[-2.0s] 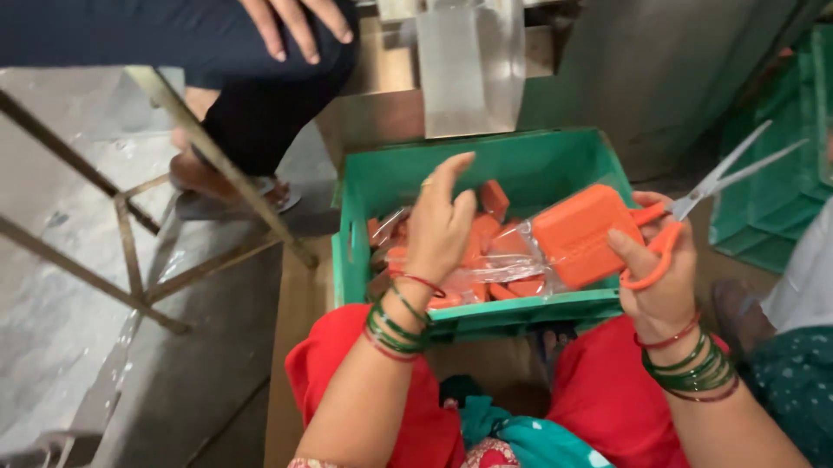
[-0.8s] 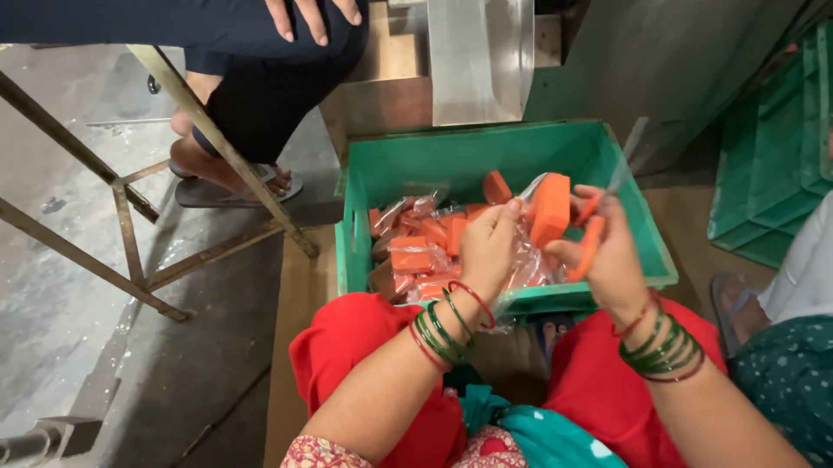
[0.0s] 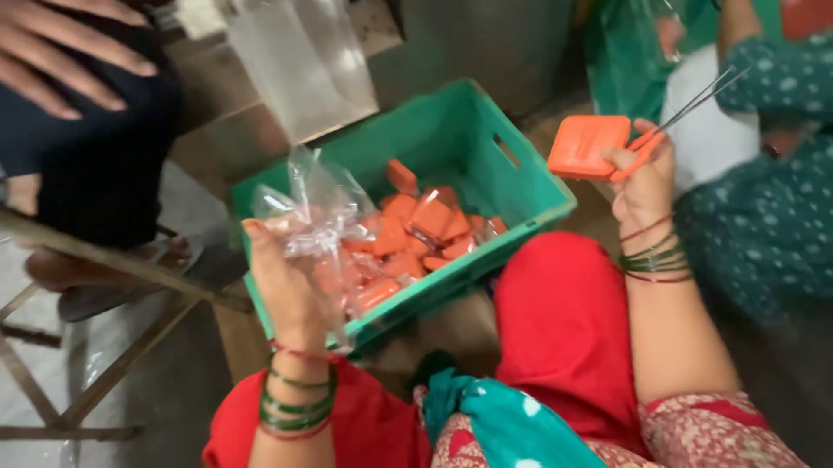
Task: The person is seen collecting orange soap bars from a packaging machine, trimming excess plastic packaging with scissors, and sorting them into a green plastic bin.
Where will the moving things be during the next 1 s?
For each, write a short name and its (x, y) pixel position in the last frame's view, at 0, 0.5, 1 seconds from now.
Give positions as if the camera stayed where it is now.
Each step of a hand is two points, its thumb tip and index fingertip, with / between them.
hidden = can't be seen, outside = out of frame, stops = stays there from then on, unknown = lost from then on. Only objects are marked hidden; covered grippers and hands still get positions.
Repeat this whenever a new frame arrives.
orange-handled scissors: (656, 135) (590, 215) (567, 199)
orange soap bar: (588, 146) (558, 218) (537, 207)
clear plastic wrapper: (316, 227) (314, 245) (338, 246)
left hand: (255, 228)/(295, 219) (279, 244)/(293, 246) (314, 242)/(318, 247)
right hand: (609, 153)/(636, 128) (559, 217)/(577, 203) (543, 201)/(556, 191)

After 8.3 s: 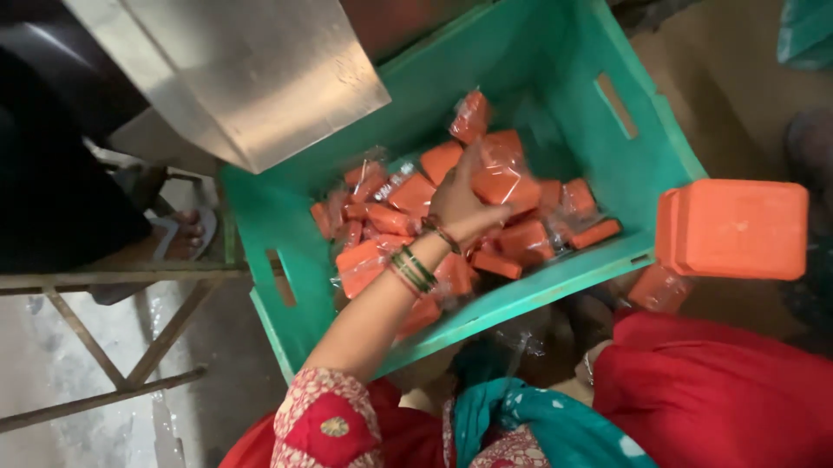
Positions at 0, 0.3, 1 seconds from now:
orange-handled scissors: hidden outside (606, 249)
orange soap bar: (502, 179) (556, 183) (540, 253)
left hand: (502, 209)/(479, 138) (486, 165)/(563, 158) (476, 250)/(532, 224)

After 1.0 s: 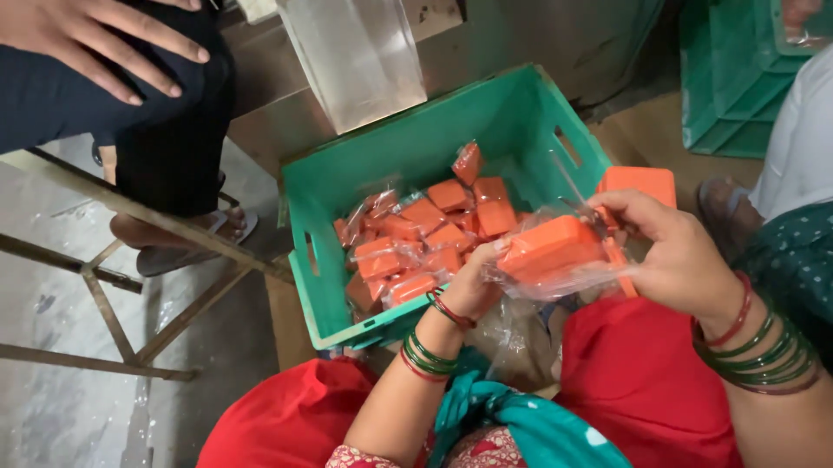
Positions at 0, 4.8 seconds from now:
orange-handled scissors: (605, 231) outside
orange soap bar: (552, 252) (625, 145)
left hand: (503, 243)/(544, 234) (609, 145)/(601, 110)
right hand: (584, 274)/(587, 210) outside/(805, 304)

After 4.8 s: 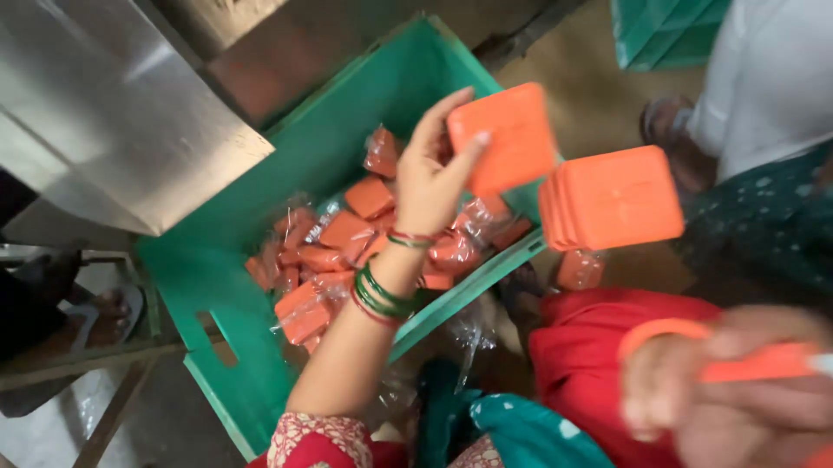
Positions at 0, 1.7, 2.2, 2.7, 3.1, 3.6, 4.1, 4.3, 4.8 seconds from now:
orange-handled scissors: (774, 361) hidden hidden (592, 450) outside hidden hidden hidden outside
orange soap bar: hidden (442, 257) (429, 226) (452, 226) (618, 164) (659, 182) stops
orange soap bar: hidden hidden hidden hidden hidden hidden (454, 306) (463, 266) (580, 127)
left hand: (484, 144)/(466, 99) (437, 281)/(416, 234) (438, 255)/(409, 206) (383, 210)/(476, 168) (648, 236)/(656, 109) (482, 204)/(437, 148) (436, 319)/(443, 299) (456, 284)/(445, 261) (558, 137)/(531, 62)

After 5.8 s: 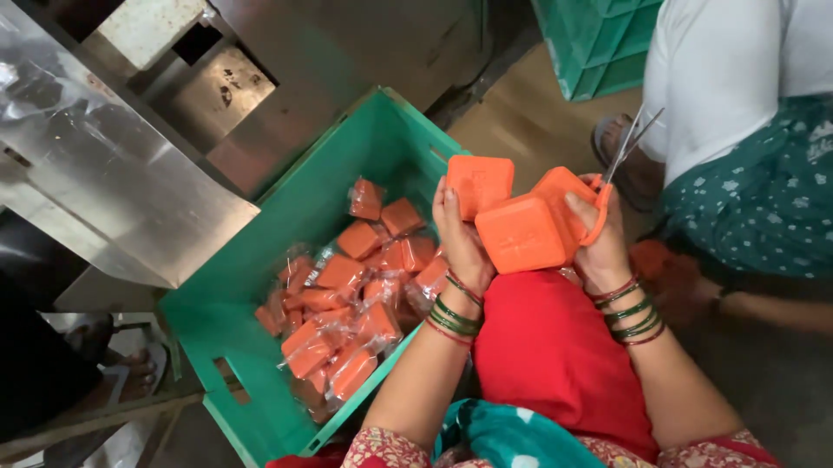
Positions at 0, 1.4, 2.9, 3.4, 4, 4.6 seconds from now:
orange-handled scissors: (609, 179) (563, 215) (610, 235) (609, 286) (401, 290) (357, 315)
orange soap bar: (479, 185) (453, 157) (510, 186) hidden hidden hidden
stack of orange soap bars: (541, 224) (512, 199) (516, 223) hidden hidden hidden
left hand: (448, 194)/(447, 176) (467, 166)/(422, 152) (518, 235)/(509, 194) (442, 252)/(433, 241) (356, 406)/(290, 298) (398, 405)/(243, 333)
right hand: (571, 197)/(581, 183) (527, 234)/(566, 197) (551, 242)/(598, 200) (538, 302)/(581, 245) (372, 349)/(364, 280) (346, 372)/(322, 302)

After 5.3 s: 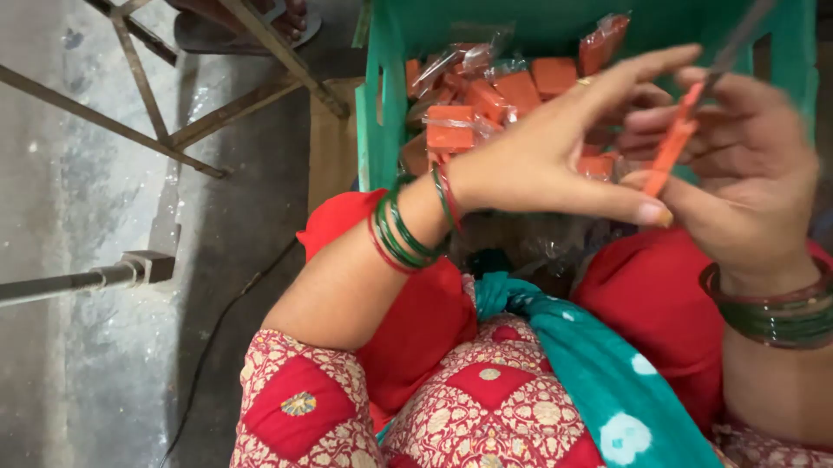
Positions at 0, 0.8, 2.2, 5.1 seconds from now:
orange-handled scissors: (690, 110) hidden (663, 285) hidden
left hand: (639, 208)/(669, 58) (436, 104)/(428, 99) (472, 159)/(456, 144) (501, 215)/(514, 161)

